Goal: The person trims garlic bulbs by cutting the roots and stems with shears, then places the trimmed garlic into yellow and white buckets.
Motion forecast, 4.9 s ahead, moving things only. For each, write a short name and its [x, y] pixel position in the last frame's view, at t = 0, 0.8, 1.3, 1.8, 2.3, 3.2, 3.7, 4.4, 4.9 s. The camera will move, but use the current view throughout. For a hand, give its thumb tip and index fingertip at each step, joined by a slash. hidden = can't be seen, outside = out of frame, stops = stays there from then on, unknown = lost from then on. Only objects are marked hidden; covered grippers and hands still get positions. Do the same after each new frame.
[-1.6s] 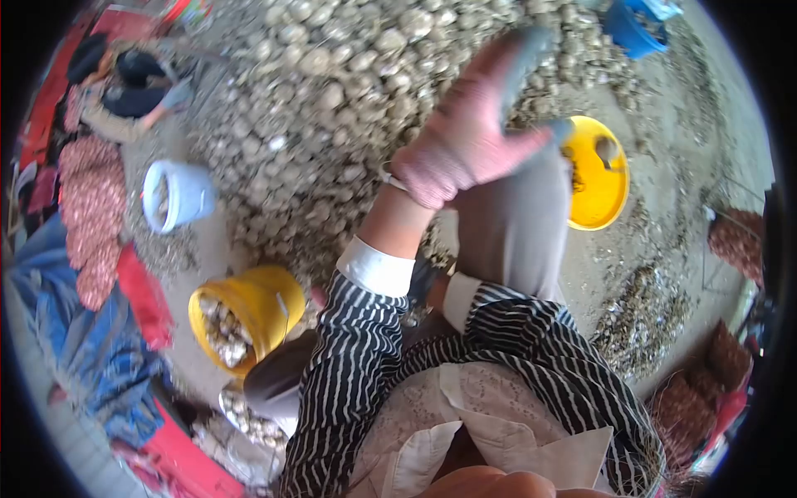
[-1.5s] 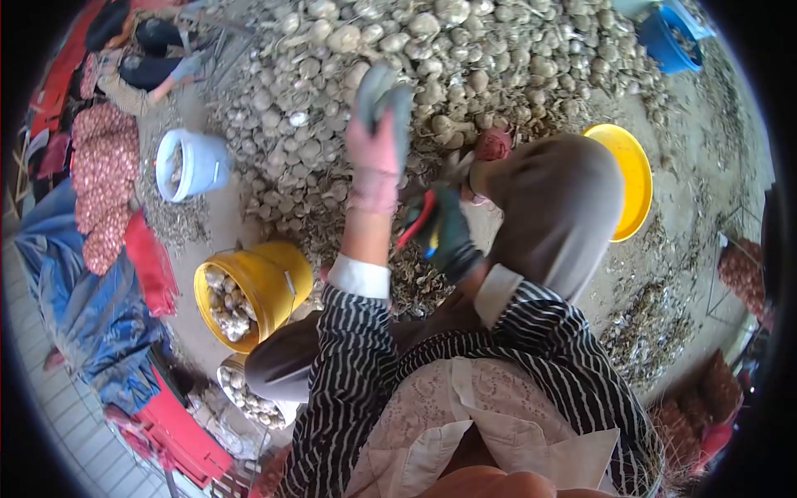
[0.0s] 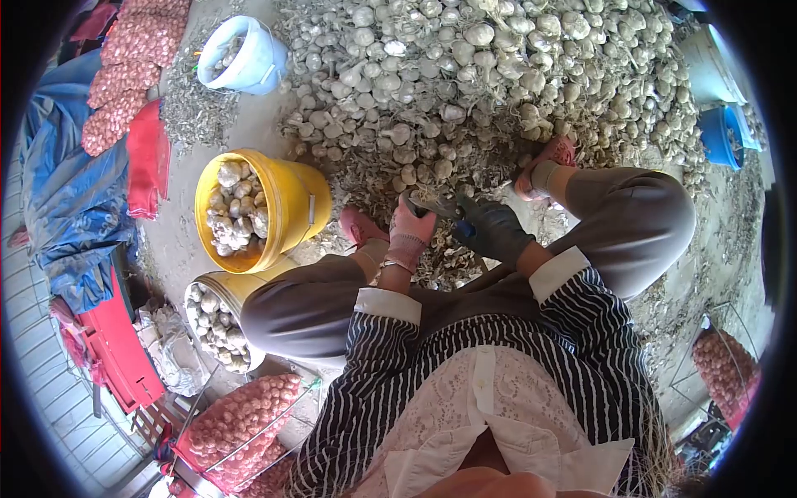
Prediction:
shears with red and blue handles: [446, 214] [479, 196] [464, 216] [502, 196] [476, 203] [455, 217] [480, 209] [483, 171] [459, 159]
garlic bulb: [417, 205] [419, 195] [432, 191] hidden hidden hidden hidden hidden hidden
garlic bulb: hidden hidden hidden hidden [402, 188] [422, 202] [413, 192] hidden hidden
garlic bulb: hidden hidden hidden hidden hidden [405, 158] [405, 158] [401, 132] [390, 134]
left hand: [433, 207]/[416, 193] [428, 204]/[424, 190] [424, 197]/[432, 187] [264, 219]/[273, 197] [412, 194]/[410, 183] [434, 208]/[424, 196] [427, 206]/[416, 181] [412, 133]/[391, 118] [390, 135]/[392, 129]
right hand: [462, 231]/[464, 202] [468, 217]/[473, 210] [455, 231]/[460, 226] [510, 203]/[517, 195] [478, 218]/[489, 210] [463, 235]/[470, 215] [467, 219]/[473, 221] [485, 161]/[469, 173] [465, 182]/[476, 158]

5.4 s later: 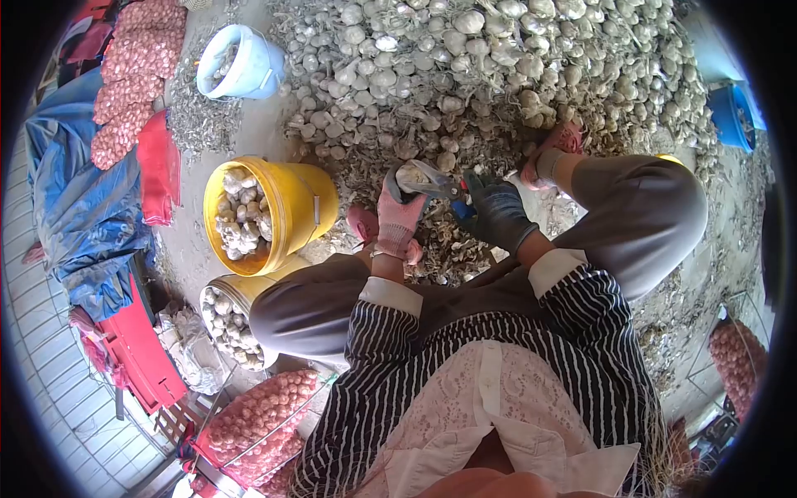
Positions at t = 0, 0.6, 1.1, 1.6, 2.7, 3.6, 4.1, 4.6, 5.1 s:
shears with red and blue handles: [448, 192] [470, 206] [465, 211] [504, 192] [447, 183] [465, 212] [462, 209] [503, 193] [483, 181]
garlic bulb: [412, 177] [431, 192] [405, 177] [300, 199] hidden hidden hidden hidden hidden
garlic bulb: hidden hidden hidden hidden [401, 168] [428, 200] [398, 180] [309, 196] hidden
left hand: [426, 190]/[400, 161] [445, 212]/[431, 186] [394, 190]/[405, 174] [302, 216]/[305, 194] [405, 173]/[400, 165] [443, 211]/[421, 190] [389, 192]/[404, 177] [320, 191]/[324, 182] [407, 178]/[404, 181]
right hand: [464, 214]/[472, 175] [481, 219]/[484, 203] [458, 225]/[467, 218] [486, 187]/[484, 200] [455, 199]/[465, 173] [470, 223]/[475, 206] [452, 231]/[458, 220] [483, 191]/[480, 201] [470, 179]/[471, 188]

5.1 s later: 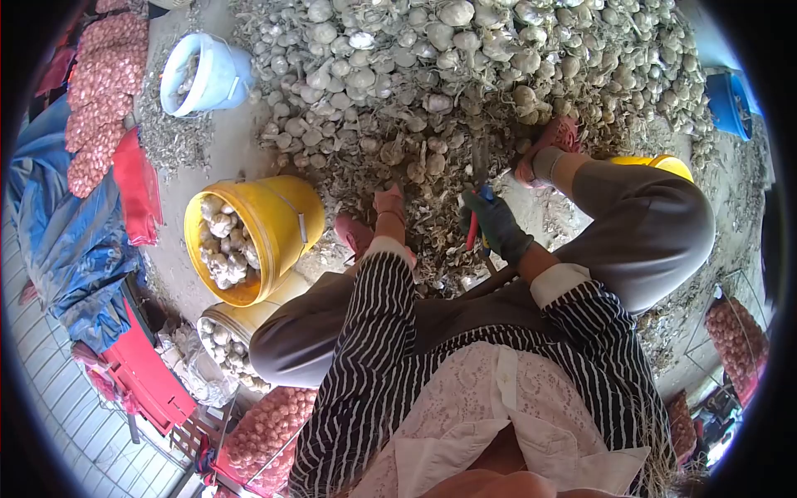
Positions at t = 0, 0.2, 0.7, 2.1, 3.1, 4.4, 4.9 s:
shears with red and blue handles: [479, 193] [465, 197] [449, 213] [464, 215] [454, 187] [453, 220] [460, 222]
garlic bulb: [390, 186] [388, 188] [403, 189] [344, 214] hidden hidden hidden
garlic bulb: hidden hidden hidden hidden [408, 157] [405, 201] [415, 216]
left hand: [394, 181]/[391, 184] [395, 181]/[396, 181] [410, 197]/[412, 192] [356, 224]/[348, 208] [415, 165]/[387, 156] [415, 214]/[404, 199] [426, 230]/[416, 210]
right hand: [465, 192]/[466, 201] [450, 211]/[457, 206] [448, 230]/[453, 207] [459, 227]/[468, 218] [452, 210]/[465, 191] [468, 231]/[470, 201] [475, 233]/[469, 192]

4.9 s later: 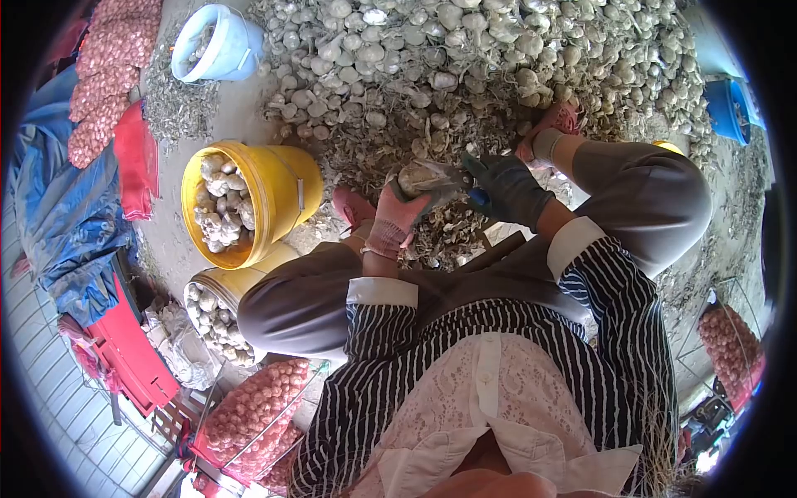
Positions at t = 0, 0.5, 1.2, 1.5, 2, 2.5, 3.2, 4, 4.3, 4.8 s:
shears with red and blue handles: [461, 186] [466, 201] [480, 182] [486, 182] [471, 167] [449, 161] [452, 188] [448, 193] [468, 188] [466, 188]
garlic bulb: [416, 179] [425, 194] [407, 179] [231, 205] hidden hidden hidden hidden hidden hidden
garlic bulb: hidden hidden hidden hidden [417, 146] [406, 141] [411, 169] [420, 170] [447, 176] [398, 152]
left hand: [426, 193]/[417, 174] [440, 208]/[432, 188] [417, 199]/[415, 182] [252, 215]/[262, 189] [427, 153]/[402, 141] [408, 154]/[406, 142] [424, 181]/[400, 158] [433, 183]/[411, 154] [452, 191]/[437, 164] [390, 165]/[405, 152]
right hand: [476, 197]/[471, 157] [485, 214]/[483, 193] [471, 195]/[478, 188] [468, 189]/[476, 197] [458, 178]/[466, 180] [460, 178]/[468, 148] [465, 208]/[473, 167] [456, 216]/[464, 193] [474, 193]/[478, 183] [461, 212]/[467, 189]

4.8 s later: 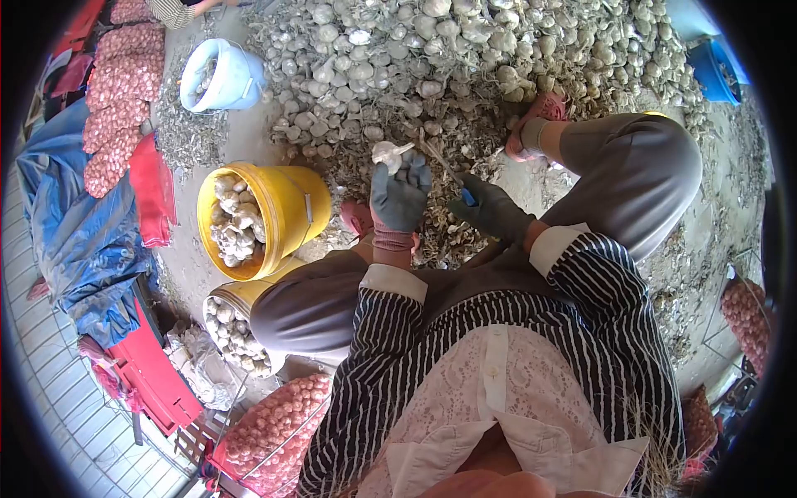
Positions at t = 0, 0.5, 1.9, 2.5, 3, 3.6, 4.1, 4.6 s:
shears with red and blue handles: [456, 183] [483, 166] [452, 156] [444, 191] [451, 196] [453, 187] [469, 166] [471, 153]
garlic bulb: [387, 156] [264, 191] hidden hidden hidden hidden hidden hidden
garlic bulb: hidden hidden [418, 146] [408, 175] [419, 181] [385, 162] [412, 171] [374, 183]
left hand: [380, 167]/[394, 154] [271, 193]/[277, 179] [420, 152]/[416, 141] [423, 185]/[395, 163] [432, 189]/[413, 172] [378, 169]/[383, 165] [409, 181]/[411, 164] [392, 182]/[376, 165]
right hand: [453, 205]/[458, 185] [464, 169]/[467, 175] [468, 174]/[472, 141] [459, 218]/[465, 177] [465, 213]/[468, 198] [449, 211]/[455, 199] [450, 183]/[453, 187] [465, 172]/[464, 161]

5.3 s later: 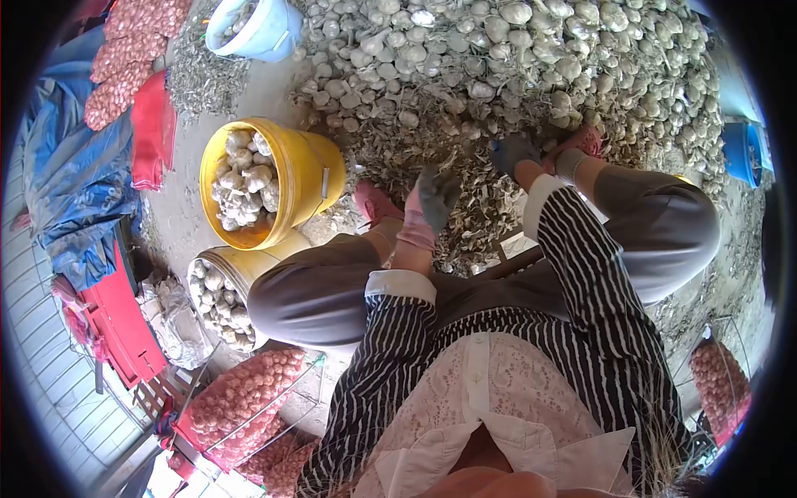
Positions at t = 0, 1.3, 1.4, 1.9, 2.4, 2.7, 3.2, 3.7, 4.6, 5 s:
shears with red and blue handles: [494, 147] [485, 194] [483, 194] [484, 201] [500, 185] [472, 148] [477, 189] [493, 172] [478, 196] [486, 201]
garlic bulb: hidden [450, 176] [449, 178] [453, 186] [266, 189] hidden hidden hidden hidden hidden
garlic bulb: hidden hidden hidden hidden hidden hidden [436, 160] [442, 173] [441, 178] [457, 191]
left hand: [419, 166]/[432, 164] [466, 187]/[444, 160] [465, 191]/[442, 165] [463, 203]/[447, 178] [270, 190]/[288, 187] [389, 173]/[394, 179] [418, 149]/[446, 157] [432, 172]/[446, 170] [454, 190]/[432, 169] [462, 204]/[444, 178]
right hand: [490, 151]/[504, 151] [493, 214]/[504, 178] [492, 221]/[502, 183] [496, 223]/[502, 206] [498, 191]/[509, 183] [474, 144]/[486, 139] [478, 207]/[484, 193] [477, 188]/[480, 185] [489, 210]/[496, 175] [494, 213]/[498, 199]

